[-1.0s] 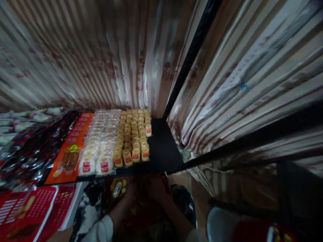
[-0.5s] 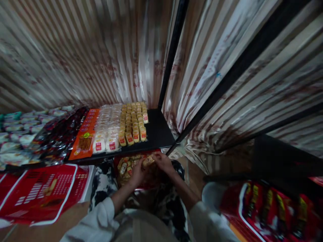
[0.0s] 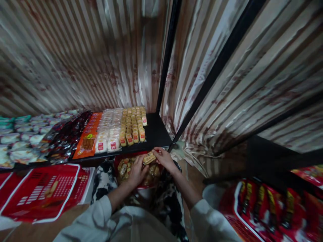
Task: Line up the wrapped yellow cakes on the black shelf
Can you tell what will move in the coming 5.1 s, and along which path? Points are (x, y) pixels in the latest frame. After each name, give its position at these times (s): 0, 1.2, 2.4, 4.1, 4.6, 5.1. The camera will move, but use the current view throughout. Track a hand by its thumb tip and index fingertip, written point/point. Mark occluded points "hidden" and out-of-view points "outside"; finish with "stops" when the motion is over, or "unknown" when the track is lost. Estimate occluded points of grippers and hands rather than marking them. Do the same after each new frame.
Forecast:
wrapped yellow cake with red label: (149, 159) (152, 140) (146, 122) stops
right hand: (153, 150)/(153, 151) (153, 142)/(151, 135) (148, 124)/(147, 121) (154, 161)/(150, 159) (153, 159)/(150, 156) (152, 161)/(153, 156)

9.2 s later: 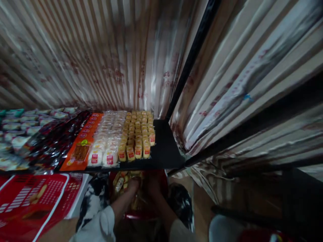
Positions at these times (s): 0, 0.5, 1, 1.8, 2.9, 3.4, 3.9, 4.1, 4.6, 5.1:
wrapped yellow cake with red label: hidden hidden hidden (156, 188) (157, 146) (154, 143) stops

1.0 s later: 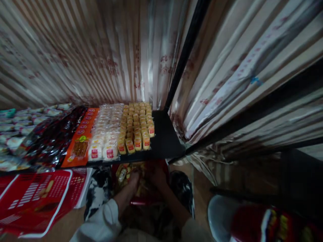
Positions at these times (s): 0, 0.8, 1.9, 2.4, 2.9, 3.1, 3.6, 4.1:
wrapped yellow cake with red label: hidden (157, 178) (157, 137) (153, 134) stops
left hand: (142, 172)/(142, 170) (151, 176)/(151, 172) (161, 154)/(156, 146) (160, 148)/(155, 142) unknown
right hand: (150, 171)/(150, 165) (164, 175)/(164, 162) (158, 139)/(158, 130) (155, 137)/(155, 129) (154, 137)/(154, 130) (154, 137)/(153, 131) (153, 137)/(154, 130) (155, 137)/(155, 131)

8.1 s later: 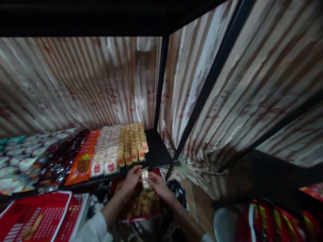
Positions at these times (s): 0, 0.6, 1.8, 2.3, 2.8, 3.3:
wrapped yellow cake with red label: (145, 178) (148, 172) (153, 164) (153, 155) (148, 150) (147, 151)
left hand: (142, 170)/(143, 168) (148, 168)/(145, 168) (149, 163)/(146, 164) (149, 165)/(148, 163) (147, 162)/(148, 158) (147, 165)/(145, 157)

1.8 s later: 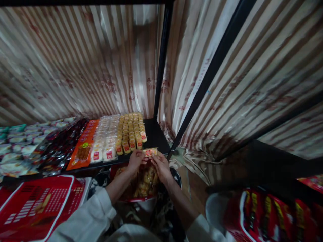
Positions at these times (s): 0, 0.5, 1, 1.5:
wrapped yellow cake with red label: (150, 153) (151, 145) (146, 140) (145, 140)
right hand: (153, 154)/(153, 152) (151, 145)/(152, 142) (148, 141)/(147, 137) (146, 142)/(146, 137)

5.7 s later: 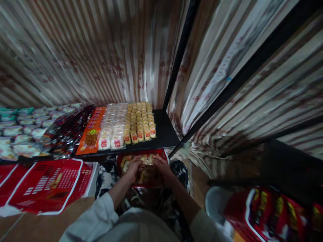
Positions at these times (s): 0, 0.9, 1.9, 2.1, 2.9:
wrapped yellow cake with red label: (147, 161) (152, 157) (160, 153) (159, 151) (160, 109)
right hand: (152, 160)/(151, 158) (159, 156)/(160, 151) (165, 154)/(166, 147) (163, 152)/(163, 144) (161, 111)/(161, 108)

